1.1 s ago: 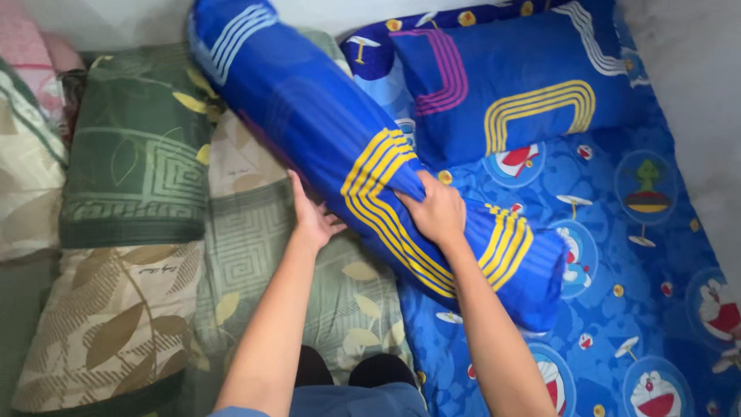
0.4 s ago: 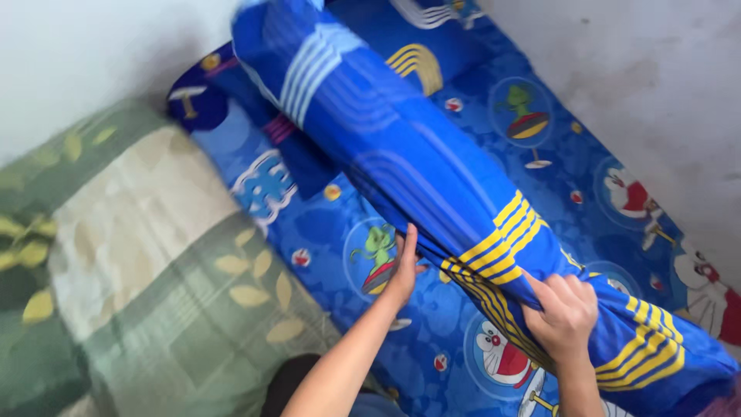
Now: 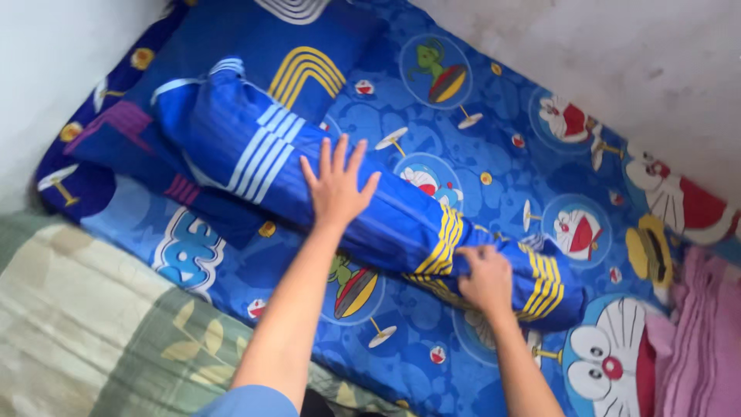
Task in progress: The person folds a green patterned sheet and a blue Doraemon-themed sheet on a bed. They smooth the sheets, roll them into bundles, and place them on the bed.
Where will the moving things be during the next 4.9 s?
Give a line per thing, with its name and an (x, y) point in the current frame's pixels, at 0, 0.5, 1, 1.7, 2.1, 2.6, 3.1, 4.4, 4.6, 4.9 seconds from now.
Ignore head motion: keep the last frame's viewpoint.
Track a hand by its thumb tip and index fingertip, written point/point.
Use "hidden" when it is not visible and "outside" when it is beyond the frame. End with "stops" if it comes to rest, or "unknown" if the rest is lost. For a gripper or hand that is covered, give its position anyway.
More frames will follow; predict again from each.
blue striped bolster pillow: (370, 211) (357, 224) (335, 202) (327, 205) (337, 191) (364, 207) (386, 208) (392, 194) (392, 177) (455, 44)
left hand: (376, 174)/(360, 143) (335, 178)/(328, 152) (421, 205)/(425, 176) (461, 265)/(468, 233) (452, 235)/(457, 205) (316, 150)/(305, 119) (254, 168)/(252, 167) (348, 184)/(346, 192) (350, 183)/(349, 180) (377, 51)/(374, 51)
right hand: (465, 268)/(463, 243) (369, 198)/(392, 175) (486, 235)/(504, 220) (483, 263)/(505, 252) (495, 243)/(515, 234) (350, 190)/(371, 163) (382, 238)/(414, 190) (433, 229)/(423, 226) (449, 234)/(442, 224) (510, 124)/(508, 123)

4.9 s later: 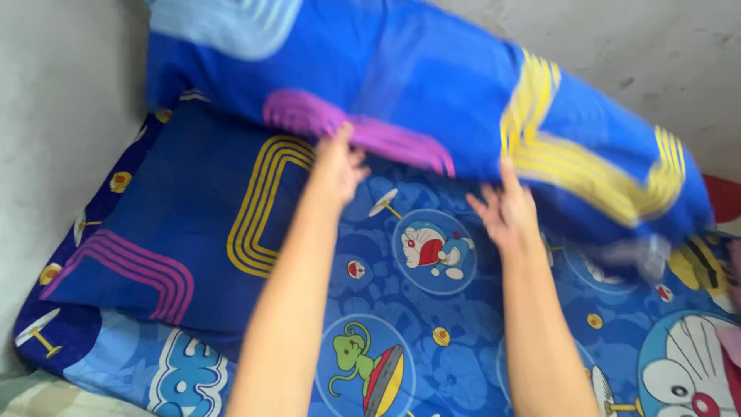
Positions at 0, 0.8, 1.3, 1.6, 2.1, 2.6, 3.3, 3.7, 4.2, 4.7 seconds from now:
blue striped bolster pillow: (423, 98) (397, 93) (397, 93) (397, 93) (397, 93) (397, 93) hidden hidden hidden hidden
folded pink blanket with yellow flower: (732, 353) (732, 353) (732, 353) (732, 353) (732, 353) (732, 353) outside outside outside outside
left hand: (347, 129)/(345, 127) (418, 276)/(419, 271) (572, 364)/(567, 333) outside/(701, 407) outside outside outside outside outside outside
right hand: (503, 169)/(500, 167) (491, 301)/(482, 291) (680, 402)/(670, 377) outside outside outside outside outside outside outside

